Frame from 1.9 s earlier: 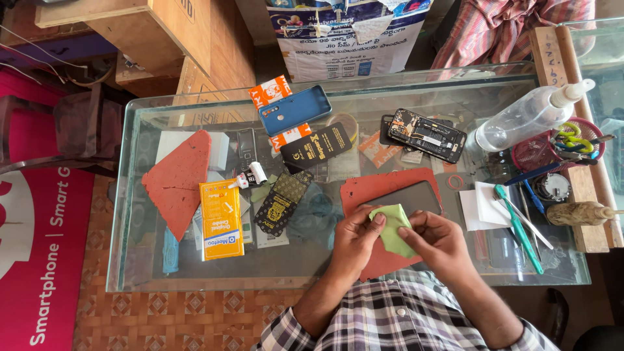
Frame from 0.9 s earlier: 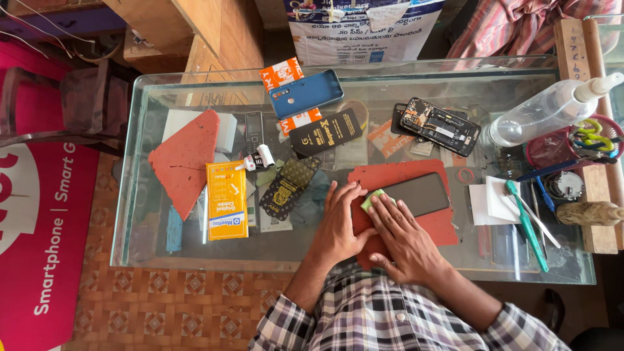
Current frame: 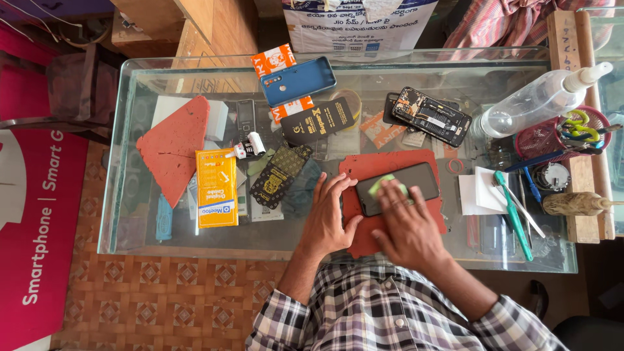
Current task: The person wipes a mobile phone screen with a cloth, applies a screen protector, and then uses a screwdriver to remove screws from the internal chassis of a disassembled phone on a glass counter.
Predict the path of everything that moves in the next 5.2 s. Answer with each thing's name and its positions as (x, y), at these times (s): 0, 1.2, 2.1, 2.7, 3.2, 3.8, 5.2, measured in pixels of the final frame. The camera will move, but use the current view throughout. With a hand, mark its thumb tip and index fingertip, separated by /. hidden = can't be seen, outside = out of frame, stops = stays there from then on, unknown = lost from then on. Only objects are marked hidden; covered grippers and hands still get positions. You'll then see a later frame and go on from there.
green cleaning cloth: (386, 188) (411, 202) (421, 197) (432, 178) (396, 212) (427, 182) (433, 174)
left hand: (360, 216)/(348, 180) (383, 227)/(363, 185) (394, 233)/(370, 186) (392, 229)/(372, 184) (381, 221)/(368, 174) (375, 215)/(359, 169) (378, 216)/(356, 162)
right hand: (376, 229)/(384, 189) (390, 234)/(411, 198) (391, 233)/(424, 191) (402, 211)/(437, 171) (383, 252)/(392, 210) (427, 204)/(424, 181) (402, 208)/(425, 173)

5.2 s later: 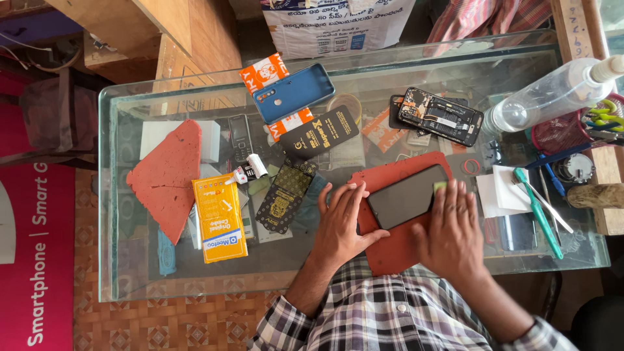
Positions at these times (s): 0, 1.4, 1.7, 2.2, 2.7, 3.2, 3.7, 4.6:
green cleaning cloth: (441, 188) (399, 210) (408, 211) (456, 205) (465, 204) stops
dark blue smartphone: (407, 196) (406, 198) (406, 198) (413, 196) (392, 200) (407, 214) (416, 229) (377, 208)
left hand: (388, 235)/(361, 182) (381, 235)/(359, 186) (384, 236)/(363, 187) (412, 227)/(391, 174) (392, 209)/(380, 190) (390, 224)/(393, 206) (395, 241)/(396, 221) (344, 201)/(384, 189)
right hand: (412, 226)/(433, 188) (391, 254)/(396, 212) (414, 243)/(403, 211) (449, 216)/(458, 189) (413, 237)/(409, 218) (427, 236)/(426, 234) (442, 228)/(438, 239) (463, 199)/(474, 193)

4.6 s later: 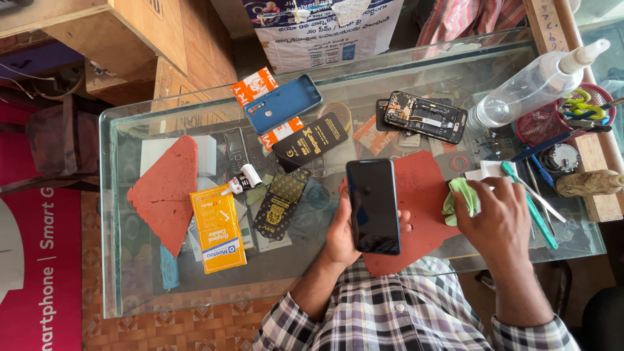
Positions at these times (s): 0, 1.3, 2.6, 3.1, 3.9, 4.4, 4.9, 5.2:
green cleaning cloth: (459, 200) (378, 216) (377, 211) (369, 201) (405, 159) (391, 231) (376, 229) (393, 194)
dark blue smartphone: (373, 207) (379, 183) (374, 177) (367, 164) (395, 188) (389, 190) (380, 193) (406, 209)
left hand: (341, 202)/(380, 188) (350, 185)/(387, 161) (347, 177)/(386, 159) (342, 166)/(386, 153) (385, 200)/(397, 170) (368, 196)/(385, 172) (324, 203)/(357, 159) (361, 219)/(381, 167)
right hand: (459, 193)/(469, 187) (377, 283)/(383, 209) (372, 281)/(377, 211) (360, 270)/(370, 203) (391, 234)/(409, 164) (380, 293)/(393, 230) (374, 310)/(376, 235) (390, 265)/(400, 193)

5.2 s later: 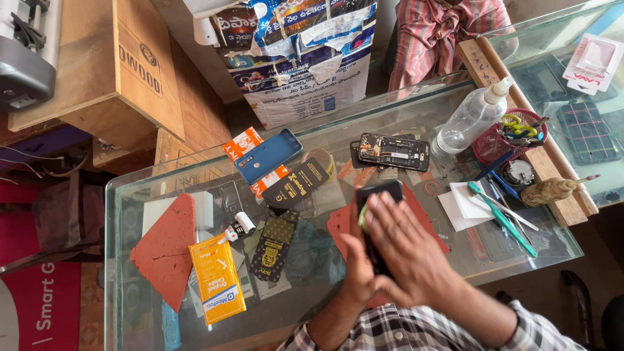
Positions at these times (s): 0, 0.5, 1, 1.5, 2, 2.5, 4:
green cleaning cloth: (366, 214) (392, 220) (357, 208) (356, 208) (377, 233) (377, 224) (380, 250)
dark blue smartphone: (379, 226) (374, 221) (374, 238) (372, 246) (384, 250) (384, 244) (315, 218)
left hand: (339, 239)/(354, 192) (365, 219)/(344, 188) (341, 223)/(366, 194) (351, 236)/(369, 199) (410, 254)/(401, 231) (406, 244)/(397, 228) (295, 201)/(300, 186)
right hand: (371, 280)/(373, 213) (389, 247)/(394, 214) (360, 280)/(364, 208) (365, 276)/(365, 204) (377, 287)/(377, 219) (377, 291)/(383, 213) (399, 266)/(392, 236)

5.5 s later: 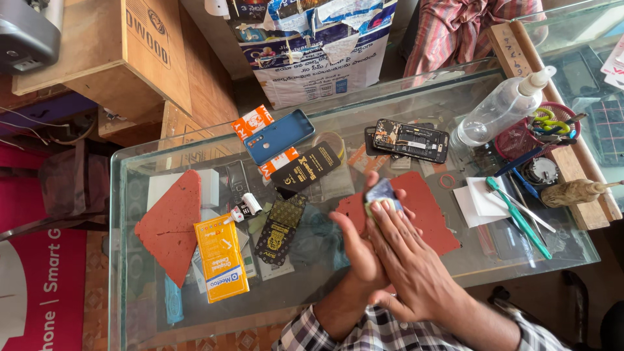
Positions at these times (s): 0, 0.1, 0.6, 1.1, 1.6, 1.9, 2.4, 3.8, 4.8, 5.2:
green cleaning cloth: (381, 207) (377, 222) (401, 235) (409, 203) (396, 205) (415, 210) (426, 223) (386, 242) (407, 231) (427, 242)
dark blue smartphone: (385, 213) (378, 212) (361, 215) (390, 229) (393, 212) (401, 230) (406, 230) (362, 208) (416, 280) (421, 270)
left hand: (327, 215)/(371, 175) (320, 210)/(354, 171) (318, 199)/(333, 167) (369, 230)/(398, 189) (362, 216)/(394, 182) (401, 253)/(409, 221) (423, 237)/(422, 225) (306, 201)/(329, 167) (416, 262)/(425, 251) (444, 261)/(446, 249)
right hand: (370, 295)/(372, 219) (371, 306)/(372, 233) (379, 308)/(389, 240) (392, 313)/(398, 212) (382, 306)/(387, 212) (398, 280)/(414, 193) (414, 254)/(427, 194) (383, 282)/(376, 253) (398, 235)/(406, 214) (418, 220)/(428, 224)

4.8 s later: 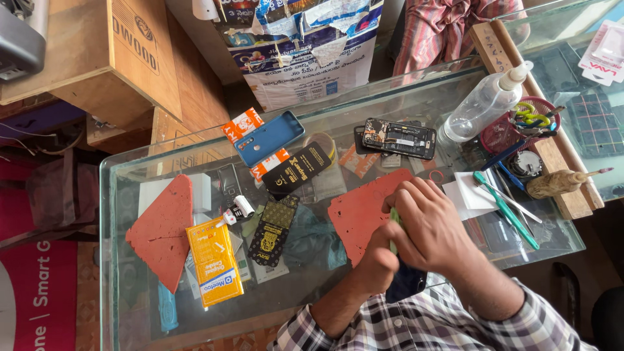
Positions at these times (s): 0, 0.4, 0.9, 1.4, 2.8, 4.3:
green cleaning cloth: (395, 222) (414, 233) (410, 217) (393, 234) hidden (414, 190)
dark blue smartphone: (406, 271) (410, 261) (399, 244) (367, 217) (377, 217) (412, 244)
left hand: (405, 253)/(414, 243) (431, 251)/(433, 239) (407, 229)/(411, 218) (361, 205)/(362, 201) (360, 210)/(379, 175) (385, 220)/(416, 210)
right hand: (385, 226)/(394, 206) (405, 212)/(415, 216) (423, 199)/(407, 188) (397, 220)/(393, 200) (377, 261)/(385, 182) (406, 220)/(407, 168)

